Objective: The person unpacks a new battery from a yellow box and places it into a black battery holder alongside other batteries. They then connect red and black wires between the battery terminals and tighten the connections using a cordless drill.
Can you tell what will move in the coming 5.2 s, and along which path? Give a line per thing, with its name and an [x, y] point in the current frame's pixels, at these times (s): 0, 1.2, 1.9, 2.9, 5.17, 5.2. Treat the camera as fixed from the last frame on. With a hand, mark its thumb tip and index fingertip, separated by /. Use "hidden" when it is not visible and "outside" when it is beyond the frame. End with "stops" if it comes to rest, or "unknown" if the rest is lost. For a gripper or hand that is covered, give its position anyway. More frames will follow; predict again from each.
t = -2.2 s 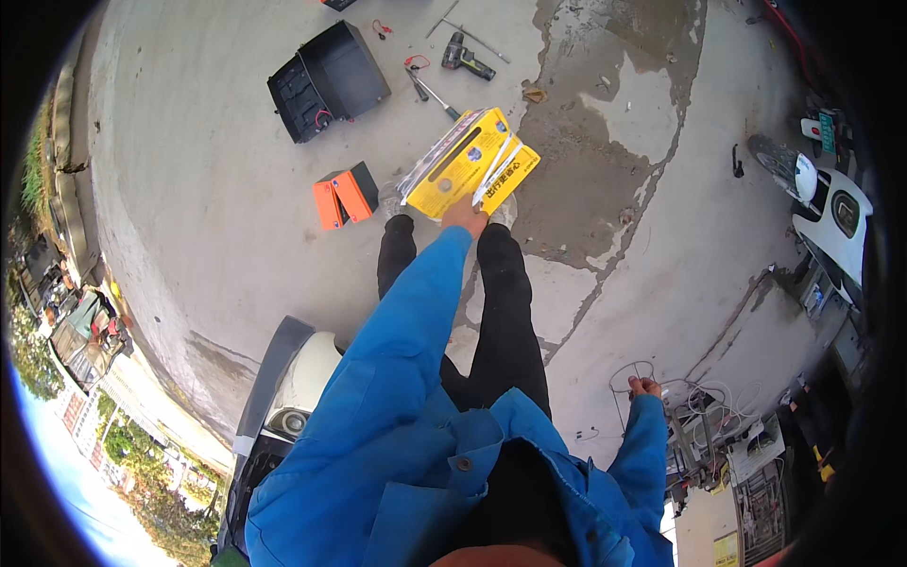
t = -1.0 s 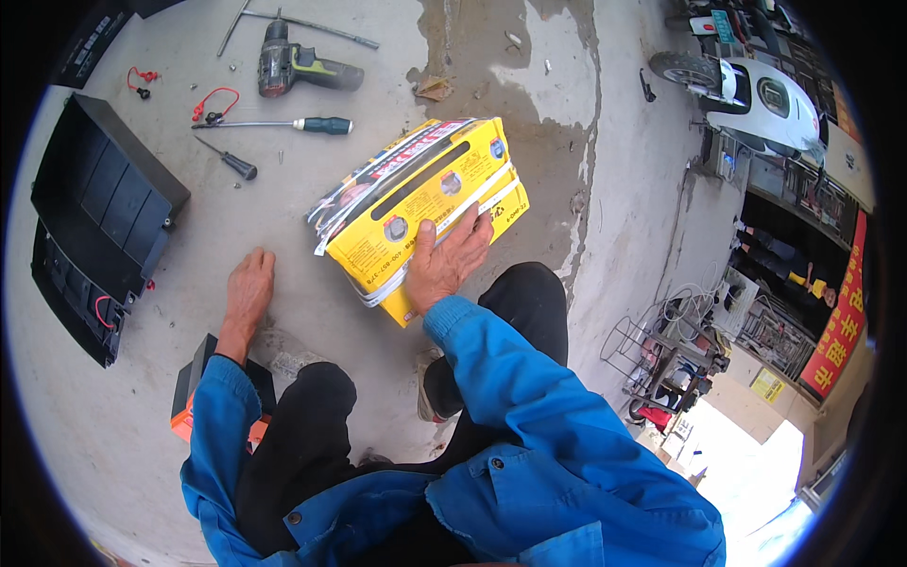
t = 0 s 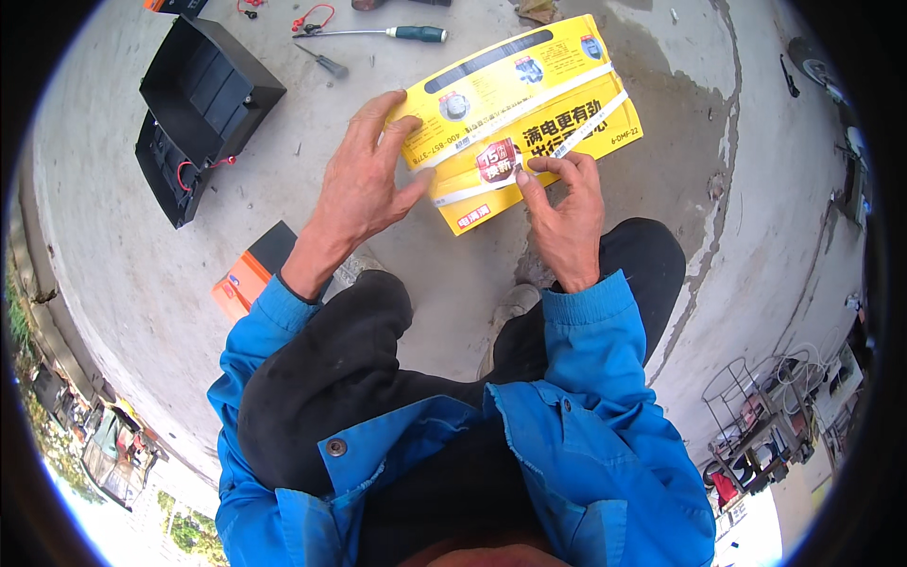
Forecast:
white plastic packing strap: [510, 115] [494, 74] [493, 74] [479, 16] [487, 32] [488, 31]
white plastic packing strap: [539, 164] [530, 161] [540, 173] [539, 172] [520, 165] [520, 165]
left hand: [418, 167]/[411, 120] [374, 125]/[378, 99] [383, 115]/[373, 110] [435, 29]/[433, 32] [406, 62]/[427, 78] [406, 62]/[428, 79]
right hand: [521, 177]/[536, 164] [516, 173]/[532, 158] [566, 178]/[571, 152] [569, 170]/[570, 161] [508, 220]/[495, 190] [512, 215]/[501, 183]

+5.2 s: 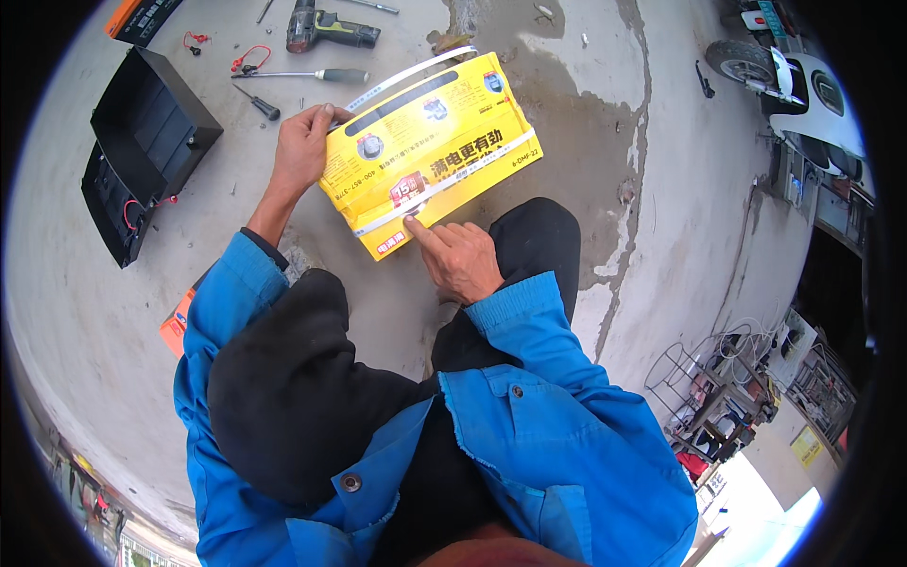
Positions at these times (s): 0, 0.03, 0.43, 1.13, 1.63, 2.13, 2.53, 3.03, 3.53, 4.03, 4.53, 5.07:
white plastic packing strap: [404, 75] [405, 74] [399, 70] [390, 93] [397, 87] [389, 78] [321, 55] [317, 76] [352, 98] [362, 93] stops
left hand: [332, 106]/[350, 120] [332, 106]/[351, 120] [331, 109]/[350, 114] [340, 197]/[349, 180] [338, 178]/[355, 177] [322, 167]/[349, 155] [276, 97]/[292, 101] [285, 112]/[298, 110] [318, 169]/[321, 162] [310, 154]/[314, 145] [366, 250]/[335, 205] [373, 260]/[361, 246]
right hand: [424, 245]/[411, 218] [427, 240]/[416, 212] [474, 136]/[494, 103] [487, 84]/[525, 85] [484, 83]/[526, 83] [489, 83]/[520, 85] [490, 81]/[522, 84] [495, 78]/[525, 81] [482, 70]/[521, 72] [475, 70]/[513, 59] [489, 111]/[512, 80] [533, 112]/[523, 108]

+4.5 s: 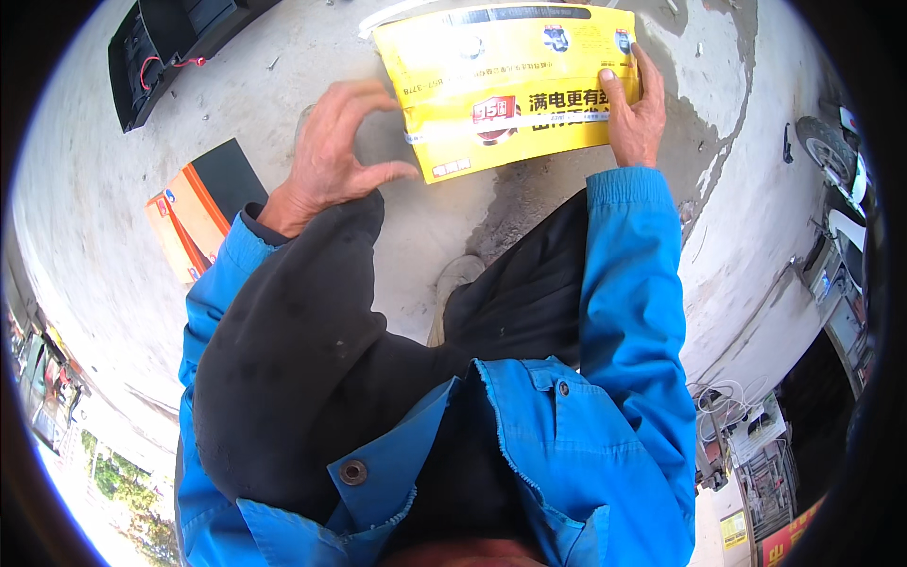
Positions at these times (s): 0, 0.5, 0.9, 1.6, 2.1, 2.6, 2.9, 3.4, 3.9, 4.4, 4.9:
yellow cardboard battery box: [507, 91] [497, 86] [497, 82] [502, 81] [504, 80] [505, 84] [506, 85] [504, 85] [527, 72] [532, 88] [516, 101]
white plastic packing strap: [517, 125] [538, 132] [539, 140] [544, 150] [579, 143] [577, 144] [579, 145] [591, 152] [547, 163] [547, 170] [539, 169]
left hand: [415, 166]/[396, 99] [417, 181]/[410, 159] [412, 186]/[409, 171] [428, 180]/[427, 172] [421, 182]/[415, 181] [418, 184]/[416, 184] [423, 184]/[419, 184] [426, 198]/[434, 193] [466, 191]/[492, 145] [213, 154]/[204, 158] [212, 160]/[207, 158]
right hand: [603, 68]/[634, 50] [643, 91]/[631, 84] [632, 98]/[622, 98] [633, 117]/[633, 118] [498, 157]/[489, 129] [498, 166]/[497, 145] [497, 161]/[490, 134] [496, 155]/[491, 123] [628, 122]/[648, 95] [634, 127]/[627, 110] [623, 125]/[622, 99]

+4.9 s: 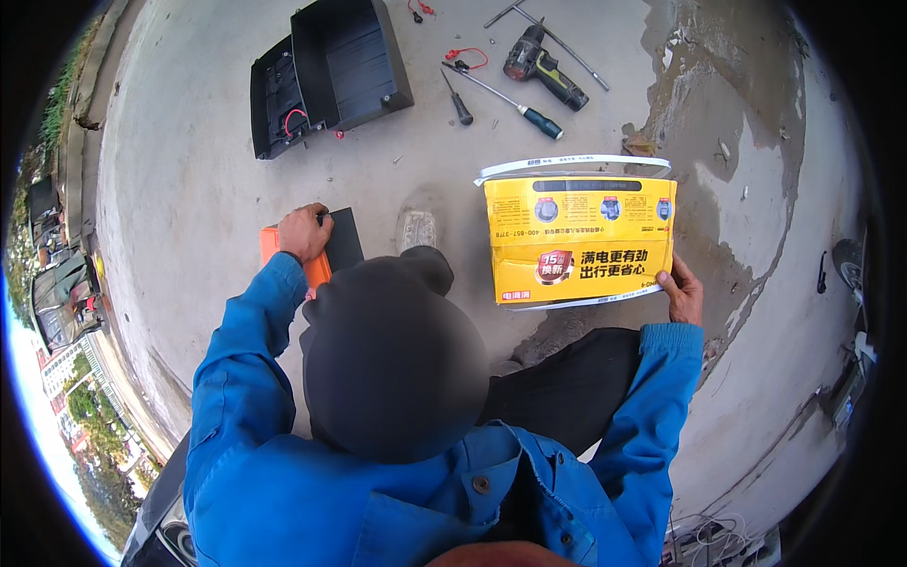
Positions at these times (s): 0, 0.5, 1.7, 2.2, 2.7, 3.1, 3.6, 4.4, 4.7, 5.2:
yellow cardboard battery box: [581, 238] [557, 251] [585, 236] stops
small black-handled screwdriver: [458, 101] [458, 101] [458, 101] [455, 97] [616, 153] [659, 272] [654, 248] [657, 253] [602, 257] [399, 276]
white plastic packing strap: [584, 302] [575, 314] stops
pair of orange and black batteries: [312, 248] hidden [337, 265] stops
left hand: [328, 217]/[323, 213] [303, 227]/[301, 229] [344, 159]/[341, 164] [627, 85]/[618, 73] outside [393, 264]/[410, 263] [422, 242]/[432, 235] [430, 217]/[440, 207] [452, 212]/[465, 199] [548, 247]/[590, 193]
right hand: [659, 272]/[664, 248] [650, 284]/[652, 264] [484, 150]/[488, 135] [441, 126]/[451, 124] [603, 175]/[626, 154] [648, 279]/[660, 268] [644, 261]/[650, 254] [648, 260]/[654, 258] [590, 259]/[596, 259] [408, 282]/[421, 272]

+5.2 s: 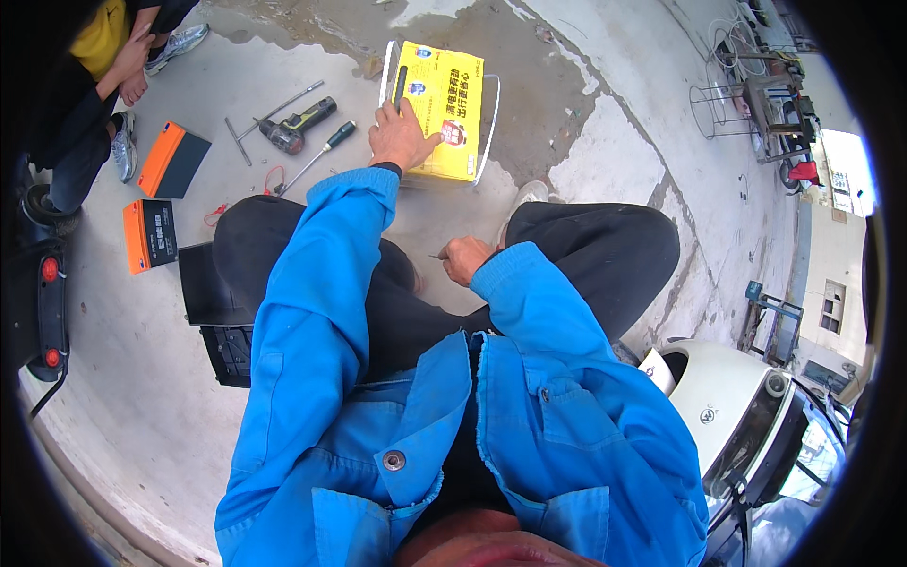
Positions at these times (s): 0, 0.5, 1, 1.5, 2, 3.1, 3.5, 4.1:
yellow cardboard battery box: [439, 113] [436, 112] [432, 112] [432, 112] [438, 112] [421, 109] [425, 112] [428, 113]
small black-handled screwdriver: [441, 257] [450, 166] [414, 172] [416, 164] [475, 135] [457, 103] stops
white plastic packing strap: [385, 74] [385, 74] [380, 89] [379, 106] [392, 69] hidden hidden hidden
left hand: [437, 140]/[401, 104] [414, 112]/[391, 100] [366, 99]/[369, 110] [360, 100]/[365, 111] [427, 114]/[384, 90] [359, 118]/[329, 98] [412, 132]/[363, 113] [405, 124]/[369, 118]
right hand: [447, 253]/[441, 245] [451, 192]/[450, 169] [424, 191]/[418, 175] [424, 188]/[420, 173] [473, 146]/[474, 138] [426, 129]/[463, 117] [444, 127]/[463, 109] [458, 128]/[467, 119]

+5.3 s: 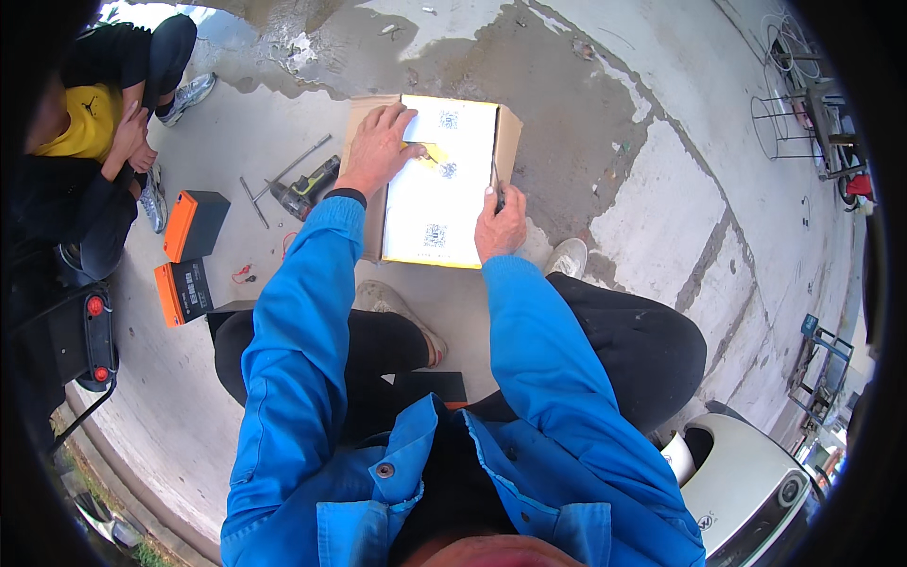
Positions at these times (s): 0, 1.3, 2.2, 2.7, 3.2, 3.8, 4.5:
white foam sheet with yellow label: [441, 180] [441, 180] [441, 180] [441, 180] [441, 180] [441, 178] [445, 146]
left hand: [420, 150]/[412, 112] [445, 222]/[419, 199] [440, 206]/[451, 178] [378, 177]/[382, 168] [265, 217]/[263, 207] [440, 219]/[414, 169] [415, 150]/[413, 138]
right hand: [491, 189]/[503, 184] [489, 185]/[499, 181] [491, 189]/[504, 183] [498, 184]/[512, 179] [493, 187]/[508, 184] [477, 187]/[507, 184] [485, 169]/[489, 169]

